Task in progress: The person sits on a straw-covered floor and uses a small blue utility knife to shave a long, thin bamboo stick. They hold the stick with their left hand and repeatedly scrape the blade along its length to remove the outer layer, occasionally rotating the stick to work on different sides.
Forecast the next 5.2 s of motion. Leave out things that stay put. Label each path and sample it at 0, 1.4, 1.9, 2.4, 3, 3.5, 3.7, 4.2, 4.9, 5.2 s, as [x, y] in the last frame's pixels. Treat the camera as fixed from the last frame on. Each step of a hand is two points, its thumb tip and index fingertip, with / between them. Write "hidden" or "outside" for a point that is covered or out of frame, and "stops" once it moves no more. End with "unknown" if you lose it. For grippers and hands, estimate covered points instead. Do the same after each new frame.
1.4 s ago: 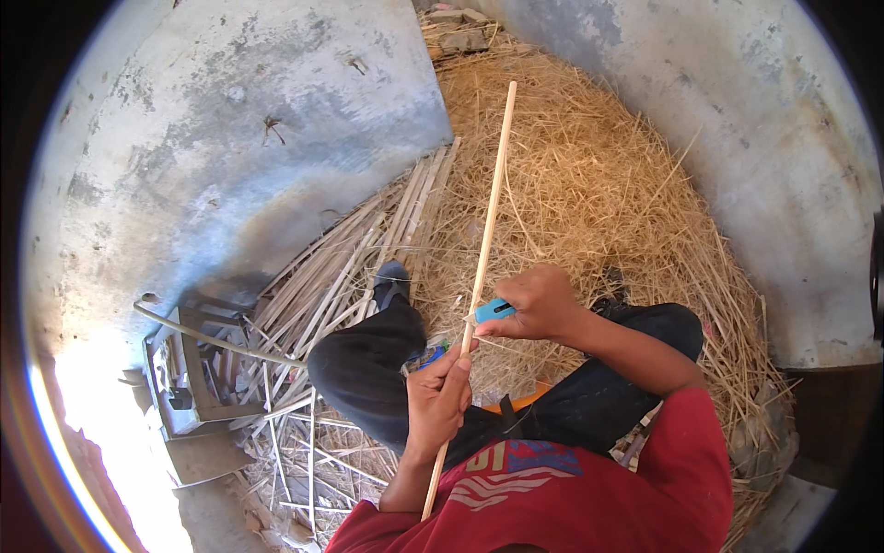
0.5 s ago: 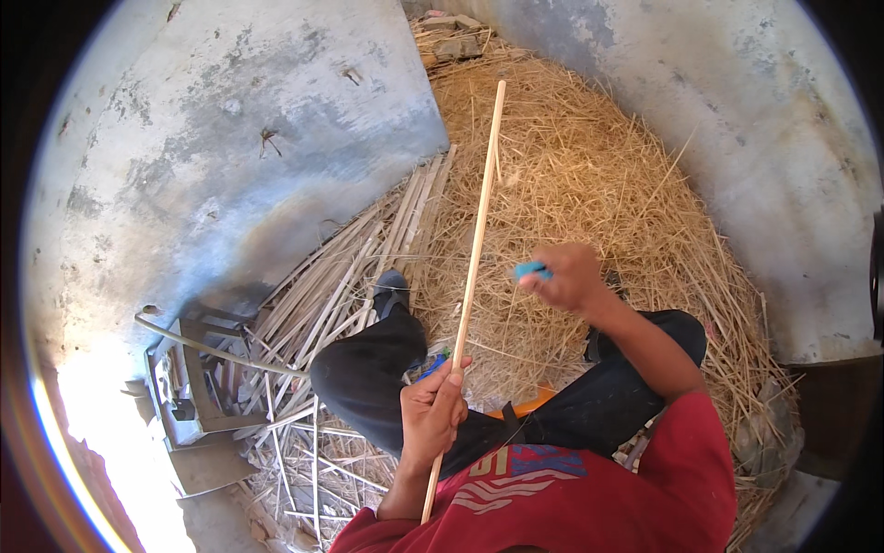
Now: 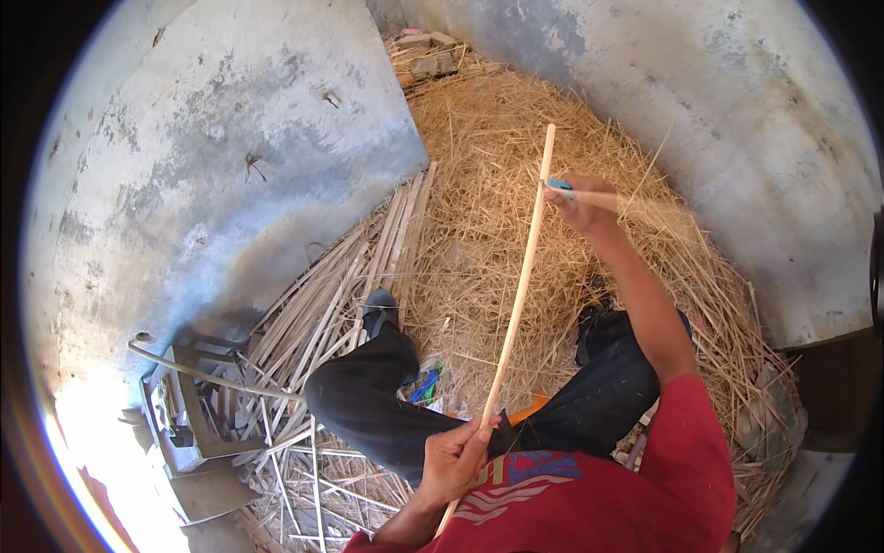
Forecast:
long thin bamboo stick: [514, 329] [475, 306] [464, 306] [484, 325] [477, 330] [487, 311] [487, 310] [495, 325] [555, 349] [473, 333]
small blue utility knife: [559, 188] [500, 299] [495, 328] [509, 276] [605, 195] [514, 287] [515, 282] [533, 234] [624, 147] [552, 234]
left hand: [484, 431]/[496, 417] [468, 376]/[478, 363] [454, 385]/[462, 366] [476, 412]/[481, 393] [461, 428]/[469, 406] [470, 403]/[470, 371] [472, 406]/[472, 375] [476, 415]/[476, 384] [485, 481]/[491, 452] [457, 417]/[462, 388]
right hand: [539, 200]/[565, 205] [487, 326]/[527, 289] [482, 352]/[519, 318] [500, 285]/[533, 273] [583, 178]/[586, 188] [497, 308]/[537, 288] [498, 307]/[538, 287] [509, 258]/[547, 255] [617, 135]/[626, 176] [533, 234]/[557, 248]

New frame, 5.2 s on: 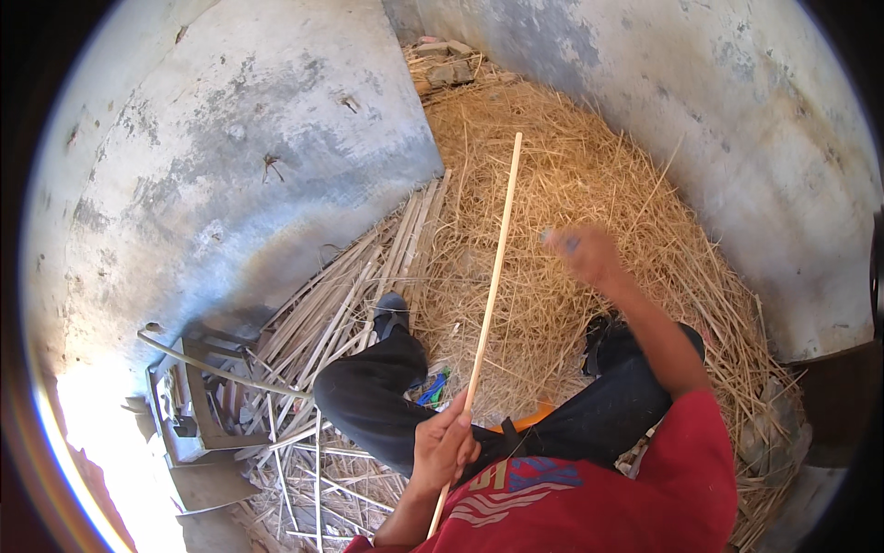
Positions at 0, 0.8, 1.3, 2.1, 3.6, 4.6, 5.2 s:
long thin bamboo stick: [483, 335] [515, 325] [534, 338] [490, 334] [502, 334] [483, 322] [481, 329]
small blue utility knife: [564, 242] [550, 242] [592, 188] [520, 267] [550, 223] [497, 342] [504, 297]
left hand: [464, 416]/[470, 388] [489, 408]/[498, 379] [492, 442]/[504, 414] [478, 418]/[473, 389] [478, 429]/[472, 401] [461, 409]/[462, 380] [472, 414]/[469, 388]
right hand: [545, 241]/[568, 256] [517, 292]/[554, 275] [575, 189]/[596, 203] [501, 288]/[539, 282] [524, 239]/[560, 245] [482, 366]/[515, 335] [486, 321]/[523, 306]

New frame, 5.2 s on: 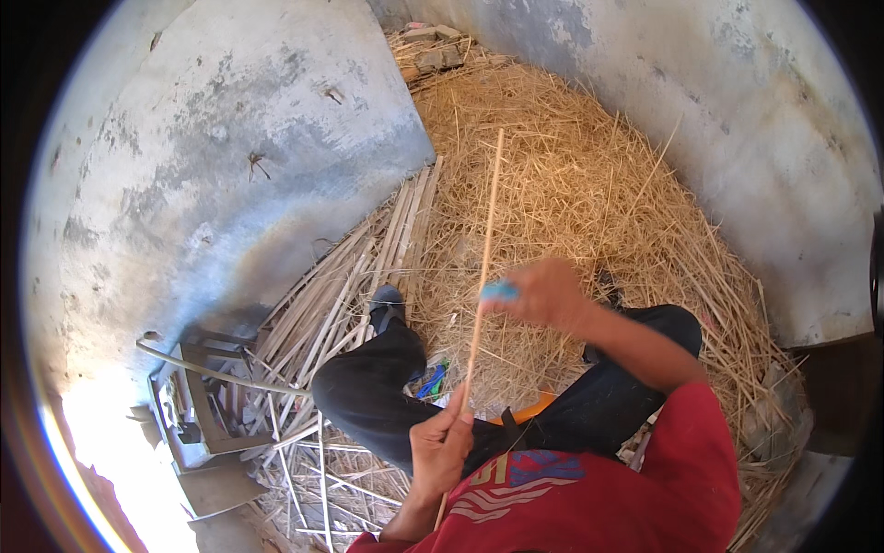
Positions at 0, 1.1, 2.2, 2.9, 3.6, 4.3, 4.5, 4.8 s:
long thin bamboo stick: [477, 326] [471, 320] [502, 330] [484, 312] [508, 319] [549, 346] [487, 334] [486, 315]
small blue utility knife: [500, 292] [531, 262] [545, 206] [532, 285] [540, 227] [610, 148] [604, 170] [506, 333]
left hand: [471, 415]/[467, 387] [454, 414]/[454, 385] [472, 444]/[477, 414] [463, 411]/[464, 382] [491, 424]/[485, 389] [503, 457]/[501, 425] [468, 436]/[468, 407] [467, 412]/[469, 378]
right hand: [482, 318]/[520, 299] [510, 276]/[535, 273] [522, 221]/[559, 220] [515, 306]/[549, 290] [514, 254]/[548, 251] [599, 134]/[620, 172] [592, 166]/[605, 202] [493, 354]/[529, 318]

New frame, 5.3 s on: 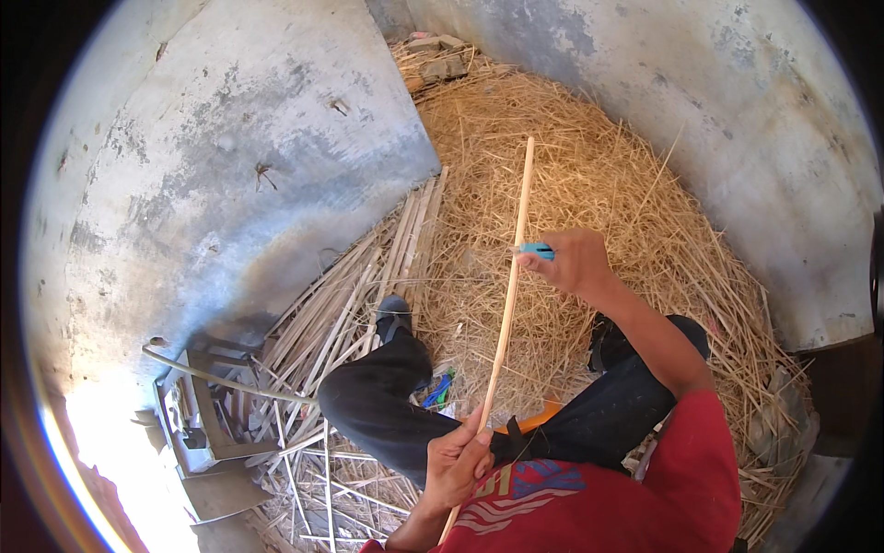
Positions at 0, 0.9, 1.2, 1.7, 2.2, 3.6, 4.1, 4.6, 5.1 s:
long thin bamboo stick: [503, 339] [484, 336] [494, 326] [484, 338] [487, 341] [508, 353] [487, 337] [477, 331] [482, 325]
small blue utility knife: [536, 250] [543, 264] [524, 295] [500, 364] [516, 299] [551, 229] [503, 355] [505, 336] [506, 346]
left hand: [483, 438]/[482, 403] [467, 434]/[474, 403] [476, 427]/[486, 394] [473, 426]/[477, 397] [473, 428]/[482, 400] [480, 458]/[490, 432] [471, 429]/[472, 400] [469, 430]/[469, 402] [467, 421]/[465, 391]
right hand: [515, 268]/[558, 265] [527, 272]/[537, 270] [502, 327]/[541, 300] [491, 377]/[523, 341] [495, 334]/[534, 313] [530, 237]/[568, 246] [488, 362]/[525, 338] stops

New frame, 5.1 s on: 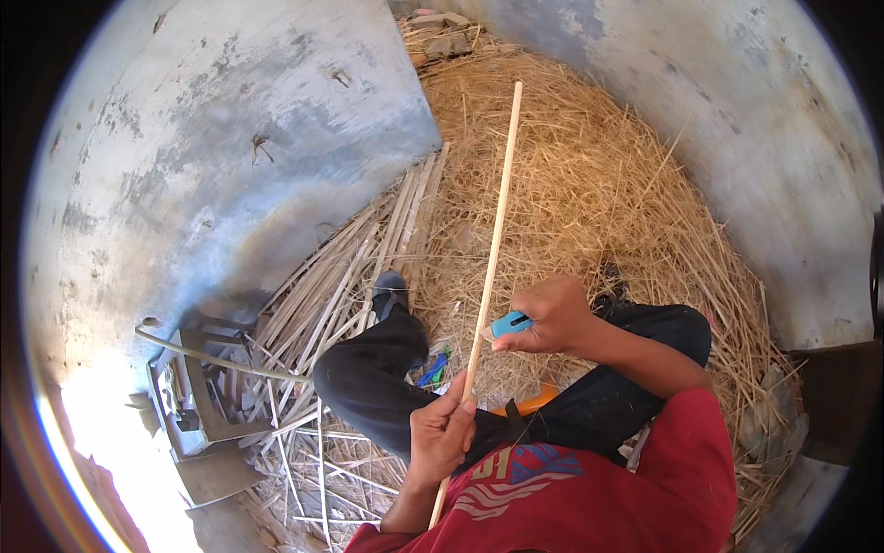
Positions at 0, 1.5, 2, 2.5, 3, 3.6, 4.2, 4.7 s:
long thin bamboo stick: [486, 301] [501, 326] [481, 313] [488, 307] [499, 311] [497, 321] [486, 312] [499, 325]
small blue utility knife: [511, 324] [543, 217] [559, 241] [505, 329] [535, 216] [531, 251] [508, 327] [534, 227]
left hand: [468, 401]/[466, 369] [478, 436]/[479, 405] [468, 406]/[464, 377] [475, 399]/[472, 368] [480, 409]/[477, 377] [477, 426]/[474, 396] [471, 409]/[467, 378] [478, 416]/[478, 385]
right hand: [495, 345]/[535, 315] [521, 224]/[548, 224] [534, 246]/[581, 260] [493, 360]/[530, 323] [514, 236]/[551, 236] [515, 269]/[540, 254] [497, 331]/[521, 303] [508, 264]/[546, 254]

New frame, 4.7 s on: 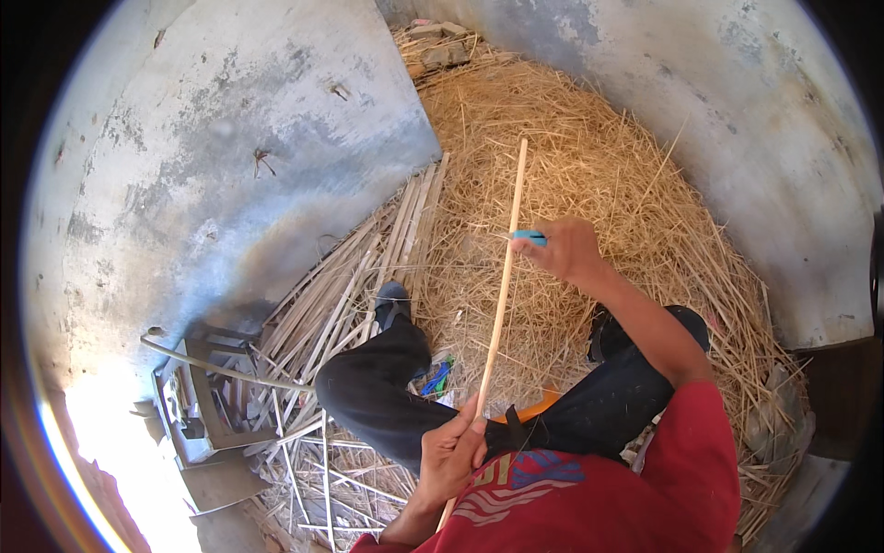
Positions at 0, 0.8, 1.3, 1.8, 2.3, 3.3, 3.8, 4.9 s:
long thin bamboo stick: [496, 335] [525, 352] [485, 320] [487, 330] [496, 338] [485, 318] [492, 332] [507, 347]
small blue utility knife: [529, 238] [636, 148] [520, 284] [517, 285] [531, 268] [501, 347] [523, 265] [551, 216]
left hand: [476, 424]/[476, 393] [484, 468]/[484, 439] [464, 425]/[467, 393] [470, 433]/[470, 401] [477, 448]/[475, 418] [467, 425]/[460, 392] [478, 431]/[470, 399] [482, 452]/[476, 421]
right hand: [503, 275]/[542, 264] [623, 139]/[636, 179] [498, 318]/[537, 294] [503, 302]/[540, 287] [514, 282]/[543, 269] [487, 374]/[528, 338] [500, 298]/[541, 283] [522, 238]/[557, 245]

